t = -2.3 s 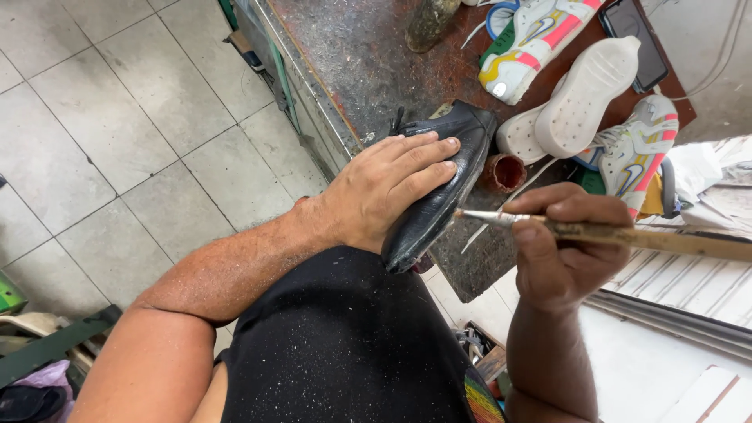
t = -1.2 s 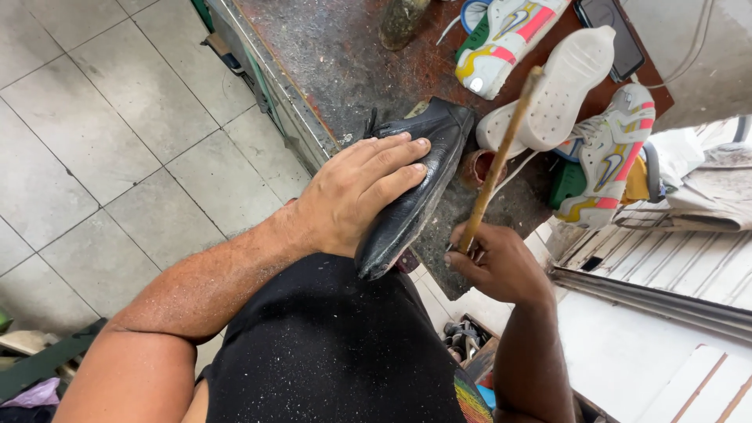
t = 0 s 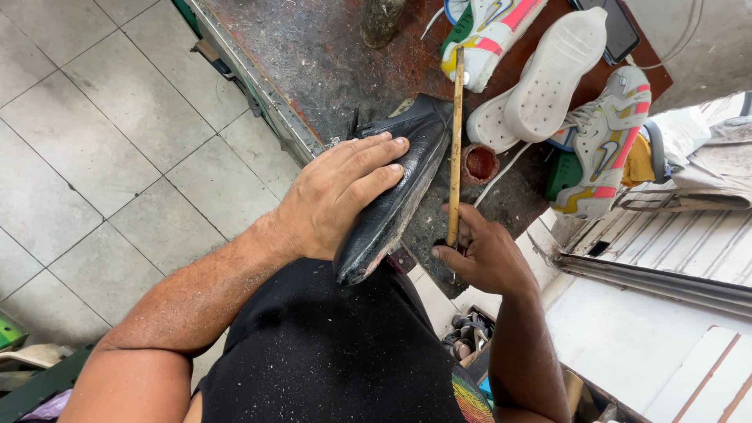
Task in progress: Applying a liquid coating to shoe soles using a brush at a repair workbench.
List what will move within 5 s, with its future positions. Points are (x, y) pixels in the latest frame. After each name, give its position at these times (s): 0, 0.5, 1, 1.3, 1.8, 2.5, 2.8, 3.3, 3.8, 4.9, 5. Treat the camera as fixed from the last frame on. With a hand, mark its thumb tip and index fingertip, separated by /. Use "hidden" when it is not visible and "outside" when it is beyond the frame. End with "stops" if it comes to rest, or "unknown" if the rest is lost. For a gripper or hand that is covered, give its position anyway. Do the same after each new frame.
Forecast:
long wooden-handled brush: (455, 155) (455, 152) (456, 147) (455, 144) (459, 129) (519, 107) (552, 99) (541, 95) (519, 98) (512, 101) (511, 101)
small jar of red liquid: (478, 163) (478, 163) (478, 163) (478, 163) (478, 163) (478, 163) (478, 163) (474, 164) (472, 166) (460, 181) (460, 181)
left hand: (387, 246)/(398, 173) (385, 245)/(394, 174) (383, 243)/(394, 173) (383, 244)/(394, 173) (378, 245)/(391, 174) (373, 224)/(388, 173) (370, 215)/(388, 172) (369, 215)/(387, 173) stops
right hand: (434, 253)/(442, 217) (434, 250)/(441, 211) (435, 244)/(441, 211) (436, 240)/(442, 209) (445, 227)/(446, 206) (489, 197)/(492, 192) (494, 178)/(508, 170) (491, 169)/(505, 162) (484, 173)/(496, 169) (474, 188)/(484, 183) (473, 188)/(483, 181)

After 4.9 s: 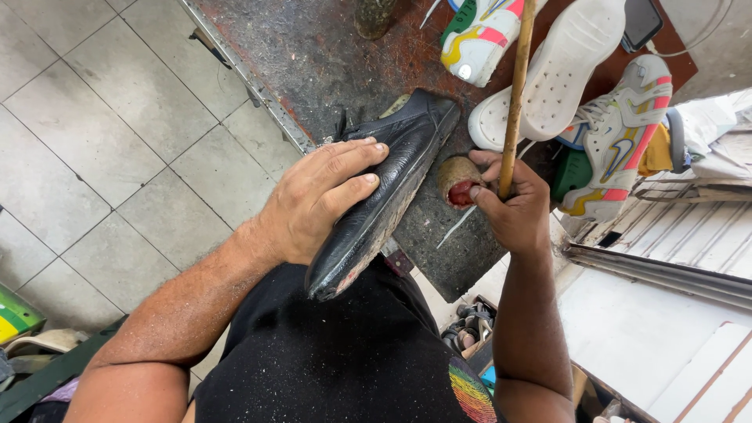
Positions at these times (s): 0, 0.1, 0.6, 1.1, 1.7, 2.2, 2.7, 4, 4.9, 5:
black leather shoe: (384, 194) (384, 194) (383, 195) (386, 192) (387, 177) (374, 161) (373, 163) (377, 169) stops
long wooden-handled brush: (517, 96) (516, 97) (533, 102) (535, 99) (574, 102) (693, 188) (668, 251) (651, 142) (640, 122) (638, 127)
small jar of red liquid: (459, 183) (459, 184) (463, 184) (468, 183) (482, 171) stops
left hand: (354, 225)/(372, 183) (353, 225)/(371, 183) (358, 227)/(368, 184) (356, 195)/(370, 168) (355, 186)/(366, 147) (385, 226)/(338, 127) (379, 235)/(347, 132) (373, 232)/(352, 144) (361, 223)/(352, 148) (352, 214)/(353, 149)
right hand: (475, 189)/(486, 184) (474, 189)/(485, 183) (475, 191)/(493, 189) (473, 190)/(492, 186) (499, 171)/(518, 168) (664, 213)/(600, 198) (618, 236)/(587, 220) (506, 166)/(525, 157) (513, 157)/(530, 154) (520, 156)/(537, 155)

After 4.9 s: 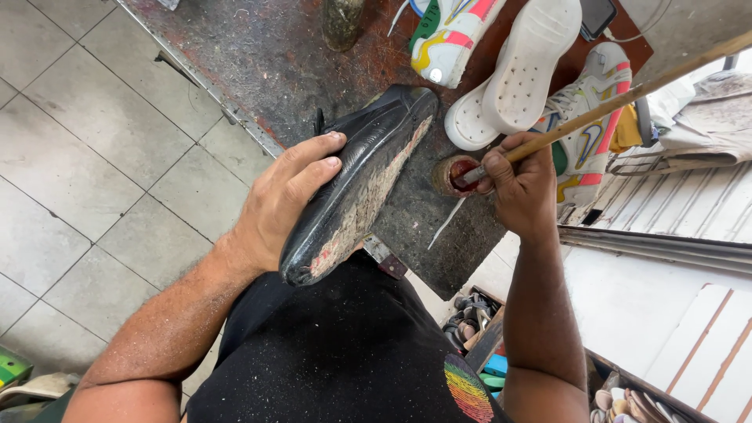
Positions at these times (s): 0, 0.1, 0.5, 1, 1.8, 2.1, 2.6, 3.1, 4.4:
long wooden-handled brush: (605, 109) (604, 114) (611, 137) (591, 212) (551, 249) (545, 262) (574, 214) (573, 203) (571, 189)
left hand: (350, 236)/(334, 164) (341, 228)/(335, 165) (341, 230)/(336, 167) (347, 235)/(342, 166) (347, 221)/(334, 154) (354, 227)/(333, 154) (358, 229)/(337, 160) (371, 240)/(328, 154) (348, 224)/(323, 146)
right hand: (491, 153)/(507, 149) (497, 152)/(514, 148) (503, 159)/(518, 154) (524, 196)/(551, 188) (449, 223)/(464, 225) (448, 228)/(460, 231) (471, 177)/(486, 183) (472, 166)/(484, 171) (466, 158)/(481, 164)

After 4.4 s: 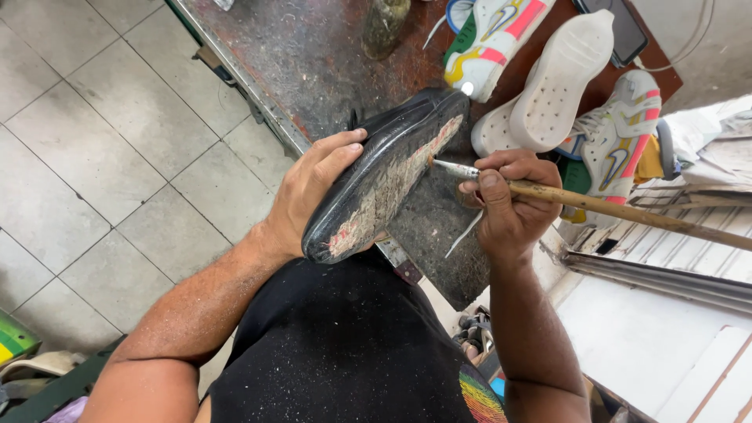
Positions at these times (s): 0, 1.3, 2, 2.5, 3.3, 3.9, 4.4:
black leather shoe: (387, 175) (364, 125) (374, 197) (370, 206) stops
long wooden-handled brush: (599, 206) (583, 198) (601, 215) (568, 192) (649, 231) (618, 151) (602, 193)
left hand: (379, 220)/(364, 143) (380, 186)/(342, 80) (377, 158)/(381, 124) (363, 125)/(382, 133) (389, 195)/(383, 142) (386, 173)/(385, 140) (381, 158)/(388, 141)
right hand: (495, 168)/(510, 175) (474, 161)/(496, 161) (464, 169)/(486, 168) (429, 186)/(451, 185) (542, 193)/(563, 198) (501, 173)/(514, 174) (557, 172)/(566, 180)

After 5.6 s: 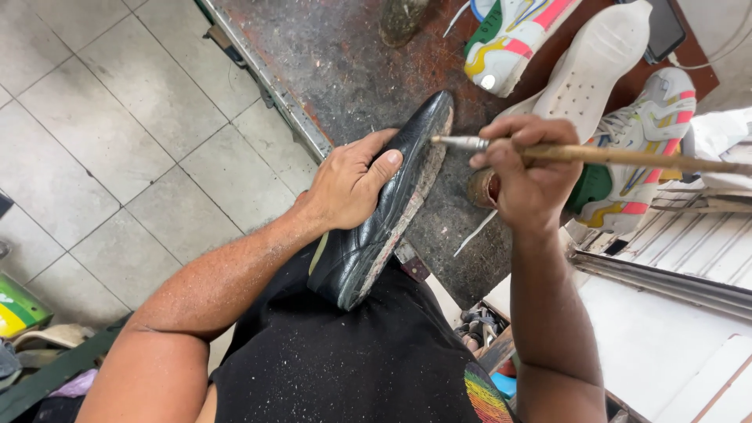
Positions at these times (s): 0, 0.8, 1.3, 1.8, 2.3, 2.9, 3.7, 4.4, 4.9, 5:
long wooden-handled brush: (599, 155) (589, 172) (590, 167) (585, 170) (575, 171) (574, 169) (582, 177) (584, 190) stops
left hand: (397, 150)/(404, 131) (403, 169)/(400, 131) (392, 224)/(399, 132) (399, 214)/(404, 129) (396, 203)/(402, 131) (398, 199)/(402, 131) stops
right hand: (489, 150)/(515, 148) (471, 171)/(498, 167) (481, 171)/(505, 166) (482, 173)/(505, 168) (480, 173)/(504, 169) (480, 173)/(502, 168) (483, 179)/(503, 174) (474, 193)/(495, 188) stops

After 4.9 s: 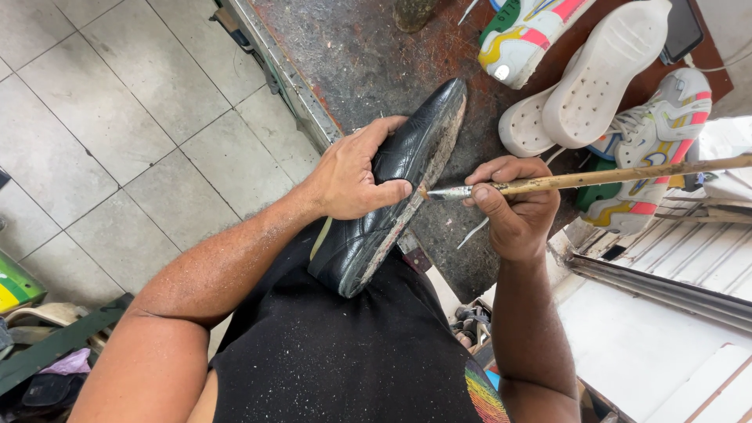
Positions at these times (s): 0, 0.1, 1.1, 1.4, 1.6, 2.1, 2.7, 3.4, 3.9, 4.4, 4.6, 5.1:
black leather shoe: (391, 188) (392, 189) (390, 191) (391, 190) (391, 189) (391, 190) (380, 190) (352, 176) (343, 161) (312, 135) (285, 111) (258, 109)
long wooden-handled brush: (593, 177) (593, 178) (601, 187) (597, 191) (601, 214) (603, 212) (589, 241) (565, 180) (564, 160) (508, 173) (535, 189) (474, 225)
left hand: (407, 185)/(410, 118) (407, 184)/(409, 118) (406, 187)/(408, 121) (407, 186)/(408, 120) (407, 185)/(409, 119) (394, 190)/(401, 122) (374, 190)/(389, 120) (338, 172)/(366, 108) (322, 153)/(357, 101) (285, 129)/(326, 76) (259, 108)/(303, 55) (218, 94)/(285, 38)
right hand: (480, 183)/(500, 179) (479, 185)/(500, 180) (479, 187)/(498, 185) (476, 190)/(497, 185) (468, 194)/(492, 193) (484, 175)/(503, 182) (468, 175)/(482, 187) (458, 157)/(478, 164) (430, 143)/(438, 151) (430, 124)/(439, 135) (418, 157)/(428, 164) (437, 172)/(439, 183)

